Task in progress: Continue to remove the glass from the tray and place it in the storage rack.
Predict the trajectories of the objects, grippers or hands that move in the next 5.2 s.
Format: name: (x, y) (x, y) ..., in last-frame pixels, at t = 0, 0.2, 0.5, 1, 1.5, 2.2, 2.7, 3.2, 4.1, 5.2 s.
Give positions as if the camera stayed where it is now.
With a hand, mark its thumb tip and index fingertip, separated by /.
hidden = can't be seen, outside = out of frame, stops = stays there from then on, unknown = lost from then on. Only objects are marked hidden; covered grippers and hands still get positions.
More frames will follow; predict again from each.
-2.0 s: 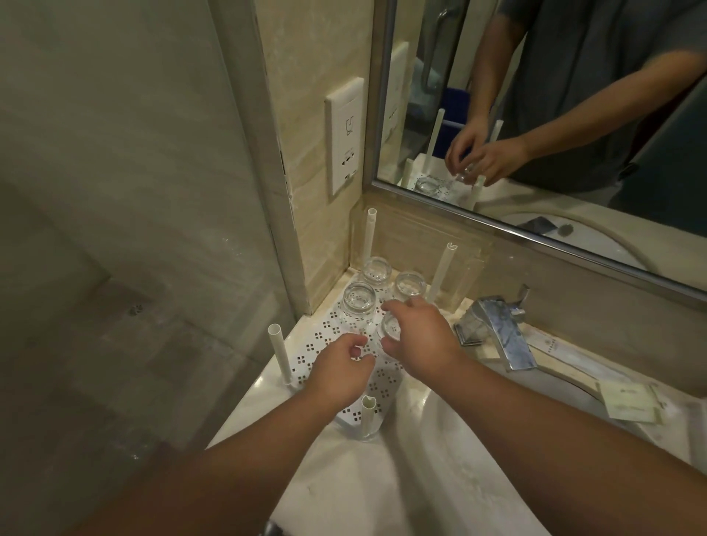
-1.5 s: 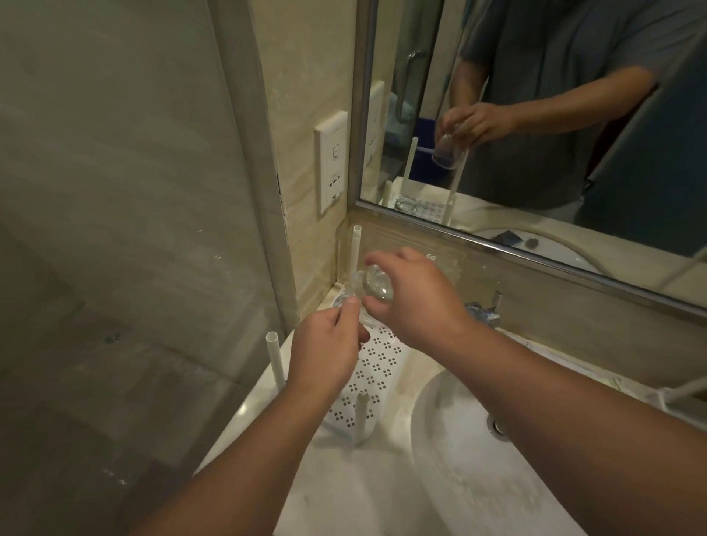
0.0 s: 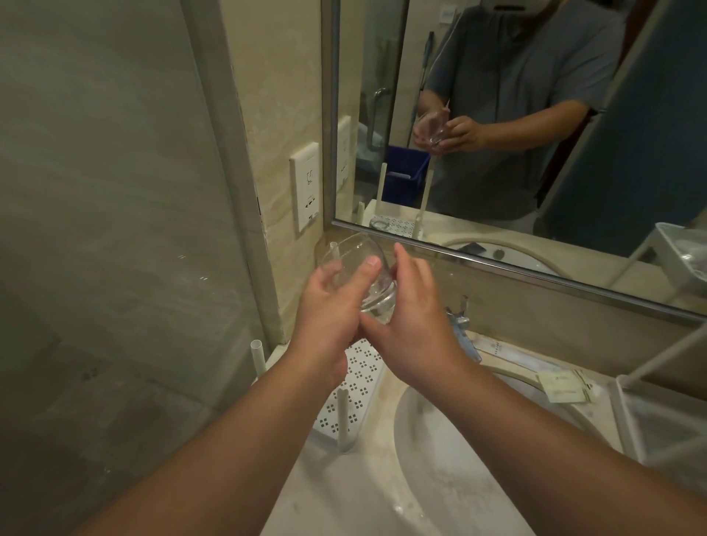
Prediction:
clear drinking glass: (362, 273) (372, 271) (401, 284) (558, 304) outside outside outside outside outside outside
left hand: (382, 257)/(351, 259) (402, 278)/(359, 244) (426, 309)/(392, 254) (561, 329)/(530, 275) outside outside outside outside outside (683, 343)/(685, 313)
right hand: (349, 311)/(394, 238) (361, 311)/(409, 240) (382, 324)/(426, 240) (501, 337)/(552, 262) outside outside outside outside outside outside

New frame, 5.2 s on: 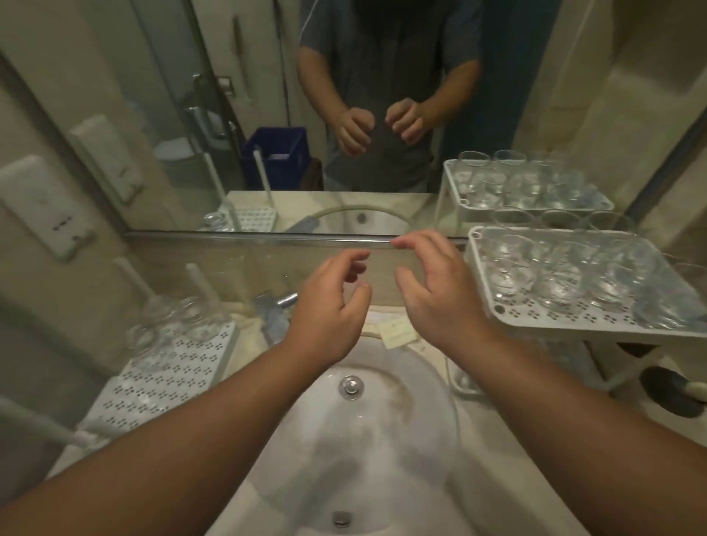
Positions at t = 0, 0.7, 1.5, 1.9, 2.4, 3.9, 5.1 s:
clear drinking glass: (148, 345) (148, 345) (159, 337) (156, 347) (142, 334) (70, 340) (323, 339)
left hand: (364, 282)/(371, 253) (148, 313)/(142, 281) (144, 340)/(142, 317) (152, 359)/(144, 342) (130, 342)/(136, 307) (67, 379)/(42, 315) (327, 381)/(316, 315)
right hand: (404, 268)/(392, 243) (173, 292)/(166, 276) (153, 328)/(149, 314) (159, 336)/(154, 323) (141, 357)/(138, 341) (5, 358)/(56, 293) (292, 354)/(340, 307)

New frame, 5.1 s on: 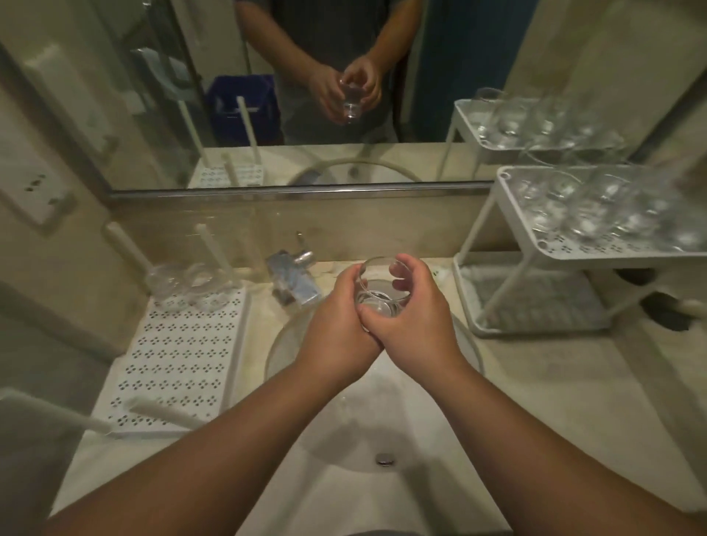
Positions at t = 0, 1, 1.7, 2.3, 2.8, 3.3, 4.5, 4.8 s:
clear drinking glass: (382, 287) (529, 309) (485, 294) (485, 290) (507, 301) (498, 290) stops
left hand: (395, 328)/(368, 264) (550, 340)/(528, 301) (496, 318)/(483, 296) (490, 308)/(476, 281) (468, 313)/(459, 289) (363, 308)/(354, 281) (165, 291)/(155, 269) (165, 295)/(157, 275)
right hand: (354, 306)/(394, 254) (539, 316)/(567, 282) (494, 290)/(508, 284) (488, 299)/(514, 279) (511, 313)/(542, 286) (397, 334)/(420, 305) (187, 295)/(177, 256) (185, 294)/(183, 260)

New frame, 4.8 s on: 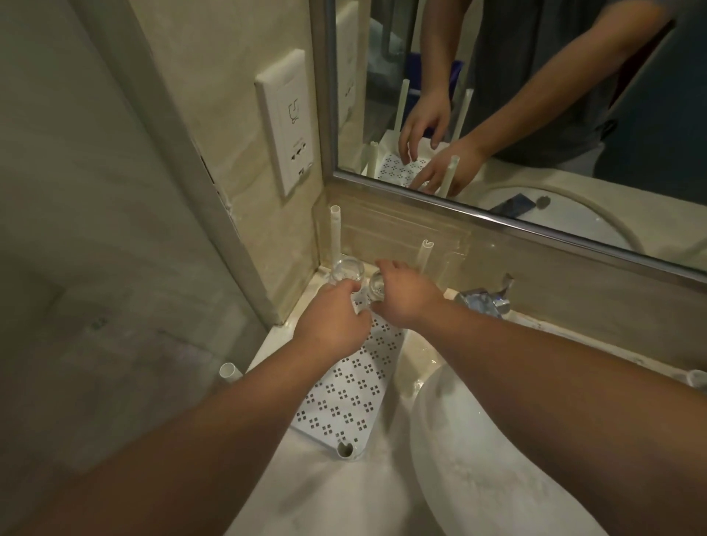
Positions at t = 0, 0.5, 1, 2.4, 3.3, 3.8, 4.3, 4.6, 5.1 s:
clear drinking glass: (376, 288) (375, 303) (366, 286) (422, 310) (687, 434) outside outside outside outside
left hand: (365, 305)/(357, 277) (367, 326)/(357, 306) (350, 316)/(363, 337) (461, 341)/(403, 282) (681, 488)/(689, 406) outside outside outside outside
right hand: (371, 303)/(376, 263) (371, 317)/(374, 281) (361, 306)/(365, 262) (477, 342)/(479, 323) (675, 486)/outside outside outside outside outside

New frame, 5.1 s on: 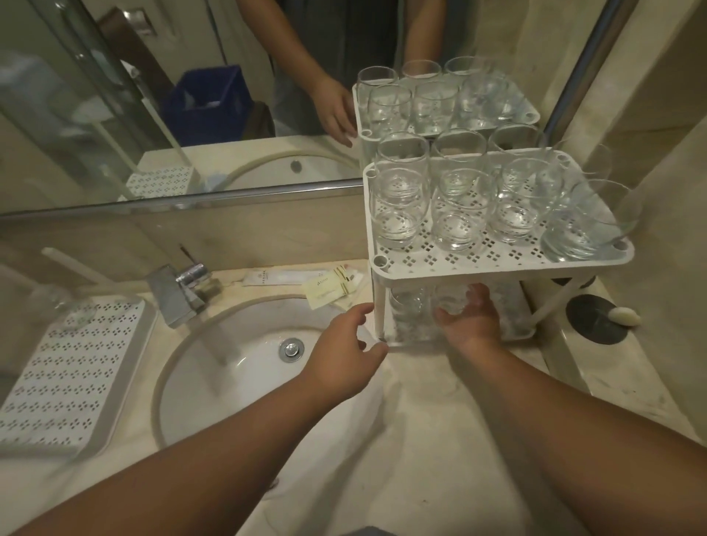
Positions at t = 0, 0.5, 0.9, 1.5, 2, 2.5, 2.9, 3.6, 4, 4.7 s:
clear drinking glass: (55, 306) (55, 306) (55, 306) (55, 306) (55, 306) (55, 306) (55, 306) (61, 297) (75, 301) (31, 300)
left hand: (384, 340)/(370, 299) (392, 349)/(376, 286) (394, 347)/(382, 283) (348, 352)/(337, 313) (228, 356)/(229, 324) (58, 327)/(70, 309) outside/(2, 304) (37, 306)/(34, 280) (56, 310)/(48, 281) (4, 311)/(3, 275)
right hand: (435, 306)/(465, 286) (432, 305)/(461, 290) (429, 312)/(465, 286) (406, 351)/(447, 318) (261, 386)/(280, 345) (71, 370)/(76, 329) (11, 338)/(24, 309) (36, 308)/(47, 286) (48, 308)/(56, 288) (31, 310)/(49, 293)

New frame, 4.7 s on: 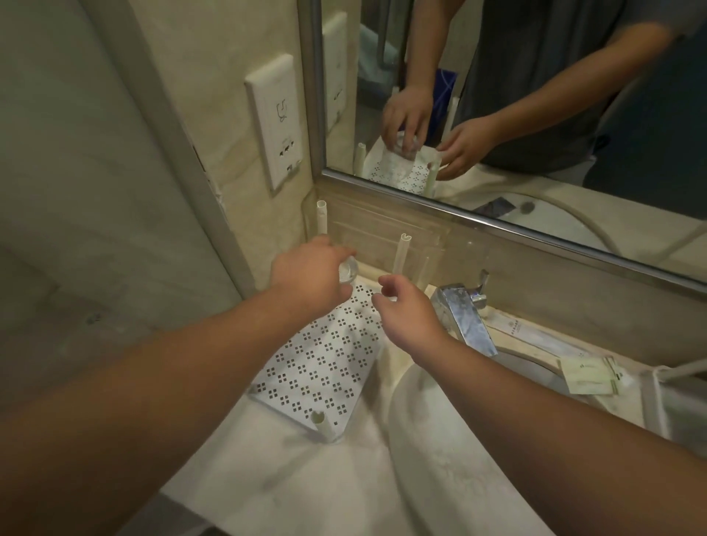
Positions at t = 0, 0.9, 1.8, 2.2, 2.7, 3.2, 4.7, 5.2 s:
clear drinking glass: (345, 269) (365, 310) (417, 323) (443, 338) (564, 399) outside outside outside
left hand: (352, 281)/(356, 243) (380, 337)/(379, 280) (441, 402)/(410, 289) (456, 401)/(445, 316) (570, 464)/(589, 381) outside outside outside
right hand: (375, 291)/(379, 275) (380, 325)/(343, 340) (386, 360)/(441, 285) (433, 366)/(481, 301) (553, 435)/(621, 371) outside outside outside

